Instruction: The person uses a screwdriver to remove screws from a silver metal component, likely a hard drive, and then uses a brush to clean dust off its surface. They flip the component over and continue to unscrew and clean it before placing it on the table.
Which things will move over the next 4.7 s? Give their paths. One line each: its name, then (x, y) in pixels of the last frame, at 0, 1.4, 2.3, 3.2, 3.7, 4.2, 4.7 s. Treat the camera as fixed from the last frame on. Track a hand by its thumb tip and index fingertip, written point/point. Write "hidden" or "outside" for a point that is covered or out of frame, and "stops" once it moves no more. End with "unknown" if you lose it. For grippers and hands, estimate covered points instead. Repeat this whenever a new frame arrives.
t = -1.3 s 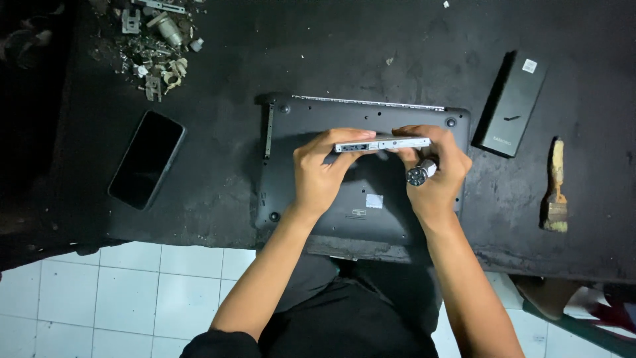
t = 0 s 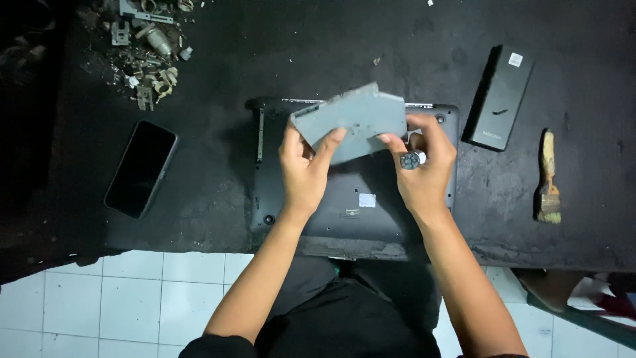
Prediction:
silver optical drive with yellow label: (350, 123) (352, 121) (366, 124) (375, 178) (272, 19) (341, 22) (341, 39)
silver and black screwdriver: (412, 159) (411, 163) (411, 159) (436, 153) (438, 151) (435, 149) (432, 145)
left hand: (342, 131)/(324, 120) (363, 141)/(327, 107) (359, 145)/(333, 126) (361, 206)/(366, 204) (216, 29)/(211, 23) (324, 45)/(352, 20) (341, 80)/(354, 54)
right hand: (382, 130)/(401, 120) (385, 131)/(404, 124) (394, 127)/(409, 116) (421, 124)/(403, 128) (423, 119)/(407, 133) (422, 117)/(405, 134) (416, 112)/(401, 131)

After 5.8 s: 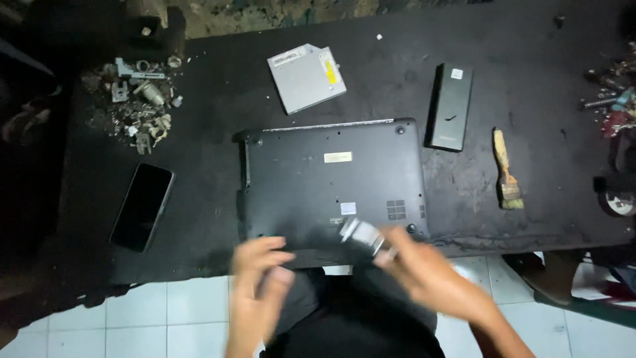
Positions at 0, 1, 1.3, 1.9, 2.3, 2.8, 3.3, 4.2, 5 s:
silver and black screwdriver: (366, 237) (329, 291) (281, 295) (122, 204) (39, 171) (48, 170) (50, 166) (52, 171) (260, 125)
black smartphone: (142, 207) (142, 207) (142, 207) (139, 203) (71, 171) (78, 170) (79, 168) (83, 173) (64, 182)
dark rectangular case with white sticker: (451, 107) (451, 107) (451, 107) (445, 108) (445, 109) (445, 109) (445, 109) (446, 107) (407, 132)
left hand: (282, 272)/(287, 263) (337, 296)/(339, 304) (295, 294)/(291, 299) (157, 212)/(123, 208) (94, 172)/(51, 180) (105, 171)/(54, 177) (102, 173)/(51, 172) (108, 175)/(52, 174) (285, 141)/(286, 132)
right hand: (385, 258)/(377, 234) (494, 79)/(491, 71) (441, 80)/(473, 65) (430, 88)/(464, 72) (431, 88)/(462, 72) (431, 88)/(462, 74) (431, 88)/(465, 68) (433, 83)/(464, 70) (397, 95)/(408, 83)

